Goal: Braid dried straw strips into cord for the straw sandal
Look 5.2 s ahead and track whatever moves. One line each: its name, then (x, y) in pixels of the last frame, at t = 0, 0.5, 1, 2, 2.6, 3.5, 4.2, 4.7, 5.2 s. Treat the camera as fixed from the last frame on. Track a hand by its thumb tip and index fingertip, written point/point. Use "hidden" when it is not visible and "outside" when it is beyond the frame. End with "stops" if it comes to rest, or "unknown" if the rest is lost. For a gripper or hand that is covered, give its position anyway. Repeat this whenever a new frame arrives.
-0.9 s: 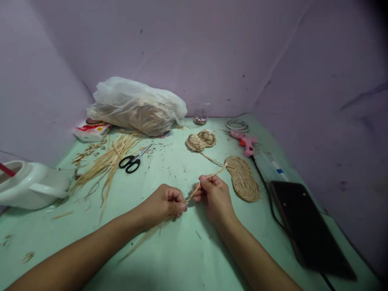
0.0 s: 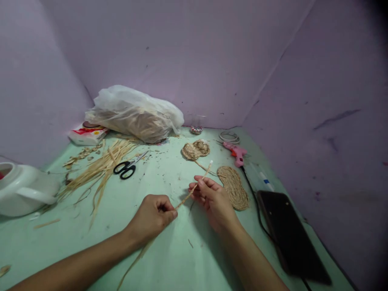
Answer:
long dried straw strip: (181, 204) (187, 205) (186, 210) (186, 208) (190, 212) (182, 201) (182, 197) (172, 206) (175, 222)
left hand: (177, 215)/(172, 218) (186, 213)/(180, 220) (185, 217)/(178, 224) (190, 218)/(183, 224) (192, 232)/(181, 233) (184, 209)/(178, 214) (179, 205)/(177, 208) (167, 201)/(170, 197) (174, 195)/(173, 198)
right hand: (198, 179)/(197, 178) (191, 186)/(190, 186) (198, 180)/(197, 182) (192, 188)/(192, 190) (194, 184)/(195, 188) (188, 189)/(186, 193) (201, 178)/(193, 184) (176, 210)/(173, 219) (169, 207)/(169, 209)

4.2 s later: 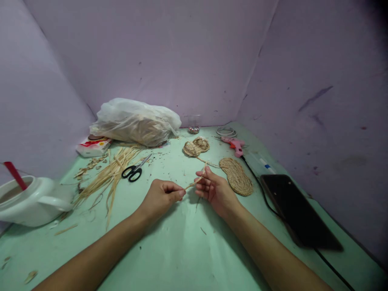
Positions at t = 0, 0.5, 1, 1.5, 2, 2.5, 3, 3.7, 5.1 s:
long dried straw strip: (189, 188) (181, 194) (185, 208) (188, 207) (188, 202) (195, 200) (187, 184) (178, 194) (171, 220)
left hand: (187, 194)/(186, 198) (175, 189)/(178, 186) (182, 184)/(180, 189) (182, 186)/(180, 193) (181, 191)/(183, 195) (131, 169)/(134, 171) (162, 179)/(167, 181) (156, 183)/(159, 188) (183, 208)/(178, 210)
right hand: (204, 169)/(198, 175) (185, 197)/(183, 205) (178, 195)/(178, 198) (182, 193)/(180, 196) (182, 193)/(183, 197) (187, 185)/(186, 188) (187, 184)/(188, 190) (180, 196)/(182, 202) (178, 225)/(181, 231)

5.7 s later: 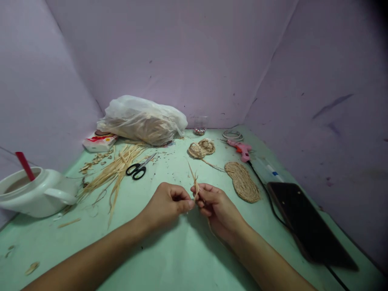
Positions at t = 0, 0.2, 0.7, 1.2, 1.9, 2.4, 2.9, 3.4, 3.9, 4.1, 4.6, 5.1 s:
long dried straw strip: (196, 194) (194, 193) (178, 217) (191, 190) (214, 208) (215, 210) (218, 209) (214, 166) (198, 178) (199, 178) (205, 175) (187, 191)
black-handled scissors: (140, 167) (140, 167) (140, 167) (140, 167) (140, 165) (139, 166) (132, 151) (188, 206) (183, 198) (182, 200) (160, 183) (146, 173)
left hand: (193, 205)/(189, 211) (189, 203)/(185, 206) (187, 210)/(184, 212) (168, 175)/(174, 169) (134, 175)/(138, 171) (133, 173)/(134, 170) (138, 152)/(134, 149) (194, 213)/(195, 208) (183, 211)/(192, 205) (181, 212)/(193, 204) unknown
right hand: (196, 190)/(193, 191) (195, 192)/(194, 194) (182, 223)/(191, 232) (193, 192)/(193, 198) (208, 175)/(207, 180) (208, 175)/(208, 179) (210, 173)/(209, 177) (215, 169)/(213, 173) (203, 180)/(201, 188) (203, 180)/(202, 188) (206, 177)/(204, 182) (193, 193)/(187, 193)

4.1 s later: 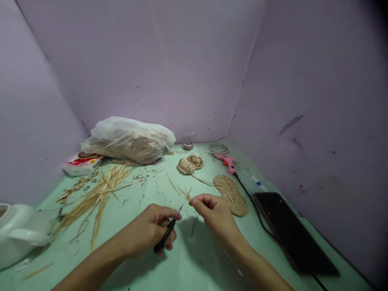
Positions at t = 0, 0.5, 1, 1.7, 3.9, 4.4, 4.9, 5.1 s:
long dried straw strip: (188, 198) (194, 195) (177, 213) (177, 221) (214, 230) (219, 216) (212, 218) (206, 225)
black-handled scissors: (172, 225) (149, 206) (135, 194) stops
right hand: (192, 200)/(192, 208) (195, 197)/(194, 202) (183, 216)/(177, 216) (177, 220)/(178, 227) (203, 192)/(204, 196) (230, 177)/(230, 180) (212, 183)/(212, 190) (198, 192)/(200, 201)

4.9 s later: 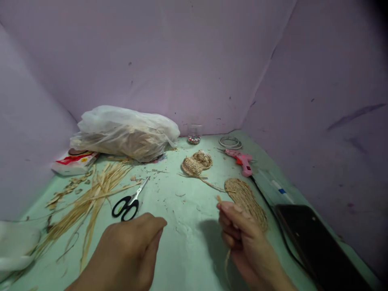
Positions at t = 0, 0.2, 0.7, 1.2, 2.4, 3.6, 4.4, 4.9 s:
long dried straw strip: (227, 257) (219, 263) (218, 263) (199, 222) (203, 212) (282, 227) (241, 229) (219, 230)
white plastic ring: (230, 142) (230, 142) (230, 142) (230, 142) (230, 142) (236, 141) (229, 127) (174, 186)
left hand: (159, 240)/(168, 235) (163, 205)/(168, 207) (199, 198)/(193, 216) (201, 213)/(187, 228) (203, 214)/(196, 224) (235, 145)/(235, 145) (237, 134)/(234, 139) (172, 202)/(175, 205)
right hand: (227, 202)/(226, 210) (207, 210)/(210, 222) (204, 212)/(207, 224) (197, 221)/(196, 231) (211, 219)/(204, 217) (285, 225)/(282, 225) unknown

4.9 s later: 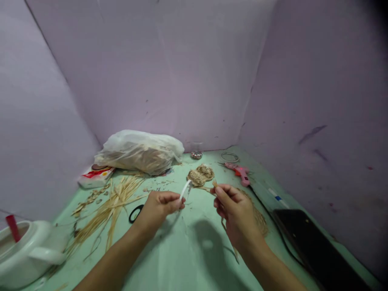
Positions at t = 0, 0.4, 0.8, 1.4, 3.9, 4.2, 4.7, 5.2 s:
long dried straw strip: (222, 221) (193, 216) (195, 214) (203, 206) (216, 219) (193, 221) (216, 252) (211, 255)
white plastic ring: (185, 192) (180, 204) (189, 216) (197, 212) (228, 159) stops
left hand: (185, 201)/(187, 205) (182, 202)/(181, 201) (193, 208)/(194, 223) (189, 221)/(192, 230) unknown
right hand: (217, 189)/(216, 193) (196, 218)/(195, 221) (196, 218)/(194, 219) (204, 210)/(206, 211) (219, 221)/(218, 227) (195, 224)/(195, 228) (204, 217)/(205, 220) (199, 223)/(198, 227)

